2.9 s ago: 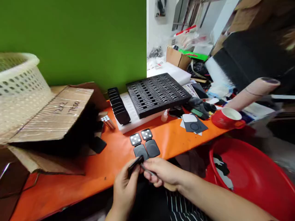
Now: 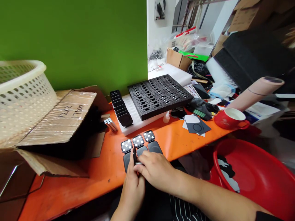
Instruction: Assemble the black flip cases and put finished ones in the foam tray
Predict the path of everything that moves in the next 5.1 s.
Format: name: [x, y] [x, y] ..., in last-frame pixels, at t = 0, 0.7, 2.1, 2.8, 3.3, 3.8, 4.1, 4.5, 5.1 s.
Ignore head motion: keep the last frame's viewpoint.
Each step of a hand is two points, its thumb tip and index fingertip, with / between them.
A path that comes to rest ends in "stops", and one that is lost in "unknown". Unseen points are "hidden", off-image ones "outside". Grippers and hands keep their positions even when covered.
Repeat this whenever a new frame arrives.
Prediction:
black flip case with silver dots: hidden [135, 160] [133, 168] [132, 178] [134, 178] [114, 164] [111, 164] stops
thin silver metal rod: [139, 164] [138, 164] [138, 161] [143, 170] [147, 176] [150, 157] [157, 156] [161, 155] [148, 156]
right hand: [135, 167]/[140, 168] [135, 168]/[138, 167] [136, 158]/[139, 165] [137, 163]/[141, 170] [140, 168]/[142, 173] [146, 151]/[147, 160] [153, 148]/[153, 156] [158, 148]/[157, 155] [148, 151]/[146, 159]

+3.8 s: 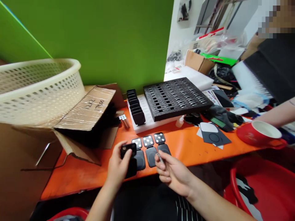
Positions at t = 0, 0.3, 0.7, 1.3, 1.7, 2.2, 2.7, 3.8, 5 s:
black flip case with silver dots: hidden hidden hidden [120, 150] [150, 158] [152, 162] [151, 163] [148, 158] [146, 164]
thin silver metal rod: [160, 159] [168, 160] [171, 159] [158, 157] [157, 158] [159, 156] [155, 156] [152, 162] [155, 160]
left hand: [130, 152]/[128, 144] [126, 145]/[122, 139] [112, 122]/[114, 122] [123, 159]/[120, 152] [148, 170]/[146, 153] [156, 176]/[150, 154] [152, 171]/[150, 152] [154, 170]/[148, 152] [151, 166]/[151, 158]
right hand: [158, 152]/[157, 161] [164, 151]/[163, 158] [169, 151]/[167, 158] [159, 152]/[155, 160] [154, 157]/[151, 159] [156, 155]/[155, 157] [151, 161]/[152, 161] [149, 165]/[150, 166] [153, 152]/[153, 162]

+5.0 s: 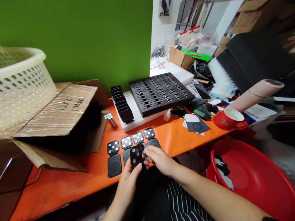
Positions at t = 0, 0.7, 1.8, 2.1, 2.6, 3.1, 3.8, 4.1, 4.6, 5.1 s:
black flip case with silver dots: [137, 161] [142, 166] [147, 167] [135, 162] [147, 168] [159, 152] [160, 139] stops
thin silver metal rod: [145, 155] hidden hidden [152, 163] [159, 167] [173, 152] [164, 137] [169, 135] [173, 134] [172, 134]
left hand: [142, 162]/[142, 154] [138, 172]/[144, 158] [145, 172]/[148, 159] [138, 158]/[138, 158] [147, 172]/[151, 162] [156, 142]/[155, 138] [162, 152]/[157, 138] [163, 154]/[157, 138] [94, 126]/[95, 125] [95, 145]/[95, 145]
right hand: [143, 148]/[144, 157] [144, 154]/[150, 161] [145, 155]/[152, 164] [146, 154]/[146, 165] [149, 156]/[154, 166] [165, 150]/[168, 154] [161, 137]/[165, 140] [164, 134]/[167, 138] [167, 133]/[168, 136] [167, 133]/[168, 136]

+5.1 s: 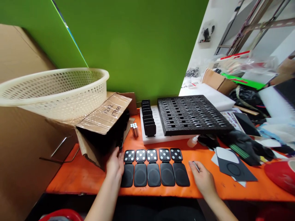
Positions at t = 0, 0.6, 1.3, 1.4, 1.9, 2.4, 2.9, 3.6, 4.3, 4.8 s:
black flip case with silver dots: [119, 148] [136, 181] [169, 206] [160, 192] [162, 187] [162, 181] [161, 179] [162, 188] [158, 186] [156, 188]
thin silver metal rod: [196, 166] [200, 162] [188, 174] [181, 183] [169, 184] [168, 191] [168, 191] hidden hidden [172, 192]
left hand: [117, 148]/[117, 148] [128, 173]/[129, 162] [170, 208]/[175, 201] [164, 194]/[168, 189] [166, 205]/[169, 181] [167, 198]/[169, 181] [170, 197]/[170, 179] [162, 208]/[165, 177] [161, 192]/[164, 180] [162, 190]/[164, 185]
right hand: [189, 162]/[190, 166] [200, 163]/[196, 162] [186, 178]/[180, 176] [180, 182]/[176, 182] [168, 185]/[167, 189] [161, 192]/[165, 196] [161, 192]/[168, 199] [166, 181]/[168, 191] [166, 178]/[168, 192] [172, 181]/[169, 196]

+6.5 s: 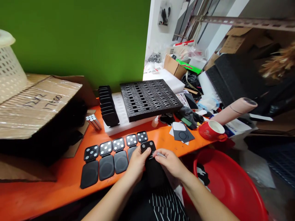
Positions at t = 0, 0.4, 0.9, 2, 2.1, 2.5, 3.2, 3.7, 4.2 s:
black flip case with silver dots: [152, 160] [150, 164] [150, 160] [155, 144] stops
black flip case with silver dots: hidden hidden hidden hidden [74, 138] [70, 152] [129, 162] [127, 160] [133, 171]
thin silver metal rod: [160, 155] [160, 157] [166, 150] [167, 140] [167, 140] [168, 139] [133, 160] [129, 166] hidden
left hand: [152, 148]/[151, 148] [153, 153]/[152, 149] [152, 149]/[144, 133] unknown
right hand: [155, 157]/[154, 157] [154, 159]/[151, 160] [158, 152]/[158, 153] [165, 140]/[165, 140] [165, 140]/[164, 140] [167, 139]/[165, 139] [130, 163]/[132, 165] [126, 166]/[130, 172] [133, 163]/[134, 173]

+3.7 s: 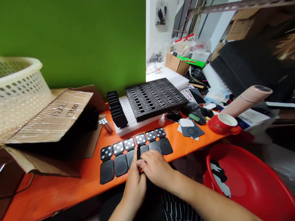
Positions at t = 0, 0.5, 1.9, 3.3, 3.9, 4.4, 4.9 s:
black flip case with silver dots: [139, 157] [145, 166] [129, 160] [171, 141] [173, 139] stops
thin silver metal rod: [141, 161] hidden hidden [184, 137] [179, 135] [183, 134] [182, 134]
left hand: [143, 167]/[141, 151] [149, 184]/[146, 156] [124, 161]/[129, 148] [170, 128]/[170, 130] [175, 154]/[172, 139] [173, 152]/[166, 136] [139, 167]/[139, 151]
right hand: [138, 162]/[142, 167] [144, 158]/[146, 168] [124, 143]/[130, 155] [177, 136]/[177, 140] [176, 133]/[177, 135] [179, 133]/[178, 135] [179, 133]/[179, 134]

